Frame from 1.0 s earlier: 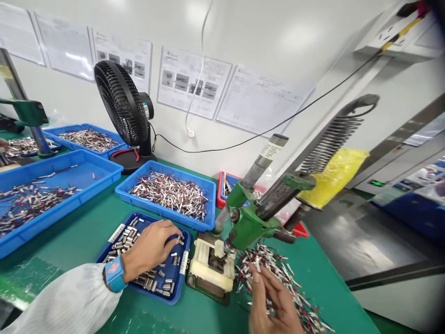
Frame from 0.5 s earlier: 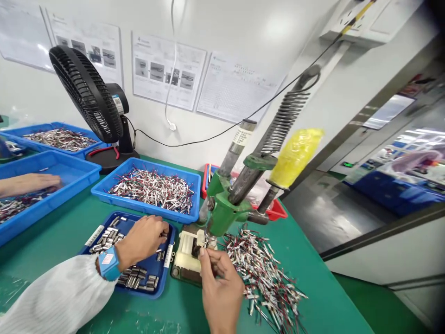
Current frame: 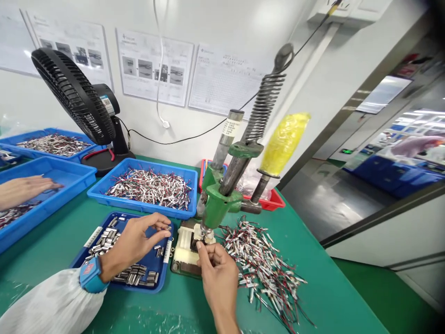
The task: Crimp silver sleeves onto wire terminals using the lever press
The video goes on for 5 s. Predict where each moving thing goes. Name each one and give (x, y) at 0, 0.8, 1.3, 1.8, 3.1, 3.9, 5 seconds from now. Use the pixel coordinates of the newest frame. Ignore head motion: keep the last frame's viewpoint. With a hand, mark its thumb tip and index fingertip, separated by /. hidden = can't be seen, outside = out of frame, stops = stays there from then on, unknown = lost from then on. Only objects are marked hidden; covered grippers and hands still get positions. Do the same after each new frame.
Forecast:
press lever with yellow handle: (284, 145) (284, 145) (284, 145) (371, 226) (285, 144) stops
silver sleeve: (169, 228) (203, 231) (202, 234) (203, 242) hidden hidden hidden
silver sleeve: hidden hidden hidden hidden hidden (162, 230) (198, 226)
left hand: (170, 230)/(171, 226) (209, 231)/(207, 221) (199, 233)/(202, 220) (197, 234)/(200, 227) (171, 209)/(173, 201) (161, 231)/(165, 232) (197, 228)/(199, 224)
right hand: (200, 242)/(200, 259) (202, 242)/(200, 257) (233, 238)/(235, 239) (438, 144)/(369, 130) (283, 259)/(255, 251) (200, 241)/(199, 251) (201, 238)/(200, 260)

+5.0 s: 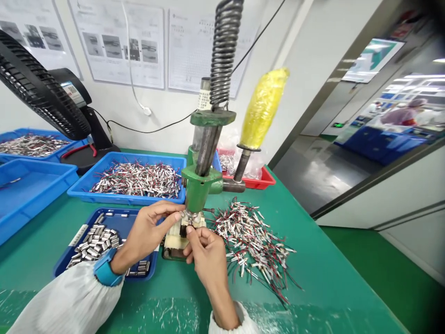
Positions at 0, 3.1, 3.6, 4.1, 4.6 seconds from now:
wire terminal with red and black leads: hidden hidden (252, 217) (212, 231) (189, 227)
right hand: (187, 224)/(189, 245) (221, 216)/(228, 211) (251, 217)/(250, 219) (213, 231)/(212, 238) (184, 228)/(189, 240)

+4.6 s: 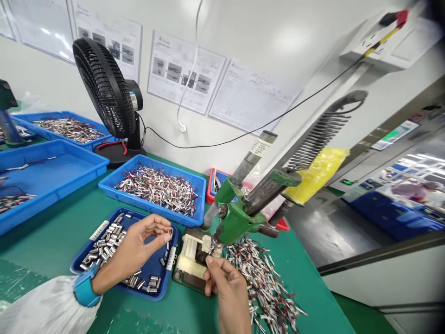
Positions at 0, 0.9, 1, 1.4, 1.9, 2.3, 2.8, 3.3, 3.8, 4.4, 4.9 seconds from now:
press lever with yellow handle: (316, 176) (316, 176) (316, 176) (316, 176) (411, 281) (321, 174) stops
silver sleeve: (170, 233) (214, 243) (215, 244) (212, 245) (211, 254) (213, 246) (212, 246) (214, 245) hidden hidden hidden
silver sleeve: hidden hidden hidden hidden hidden hidden hidden hidden hidden (166, 257) (163, 242)
wire terminal with red and black leads: hidden hidden hidden hidden hidden hidden hidden hidden (252, 248) (260, 255) (221, 261)
left hand: (171, 233)/(169, 228) (217, 243)/(216, 233) (218, 243)/(220, 236) (213, 246)/(218, 231) (211, 246)/(212, 238) (210, 247)/(212, 238) (212, 246)/(211, 239) (214, 248)/(212, 237) (224, 254)/(217, 255) (165, 261)/(166, 257) (160, 243)/(161, 246)
right hand: (209, 255)/(206, 267) (212, 255)/(209, 274) (213, 255)/(209, 273) (227, 266)/(223, 275) outside/(397, 200) (238, 246)/(235, 237) (227, 250)/(221, 240) (242, 245)/(236, 235) (250, 242)/(244, 239) (257, 261)/(259, 248) (221, 268)/(217, 263)

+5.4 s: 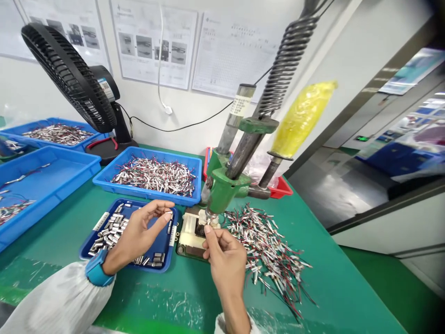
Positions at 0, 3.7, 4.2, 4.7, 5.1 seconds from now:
silver sleeve: hidden hidden hidden (171, 230) (174, 220)

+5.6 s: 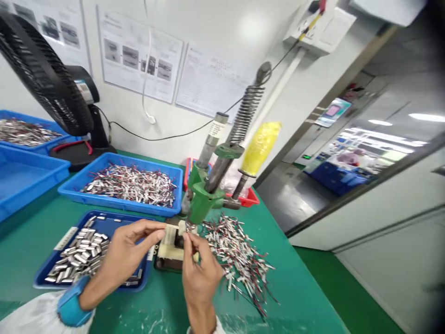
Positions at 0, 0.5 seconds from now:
silver sleeve: (165, 229) (180, 222)
left hand: (165, 232)/(167, 229) (178, 224)/(182, 217)
right hand: (189, 239)/(187, 236) (189, 233)/(185, 246)

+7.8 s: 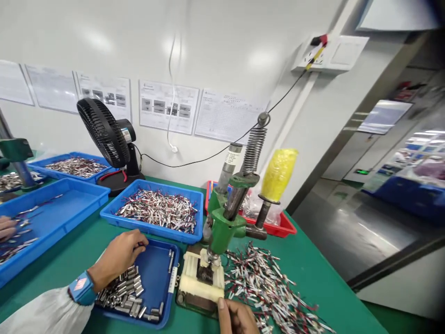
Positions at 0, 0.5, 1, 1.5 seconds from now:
silver sleeve: hidden (151, 249) (166, 257) (173, 258)
left hand: (141, 247)/(146, 248) (150, 249)/(152, 250) (167, 260)/(166, 253) (175, 258)/(171, 251)

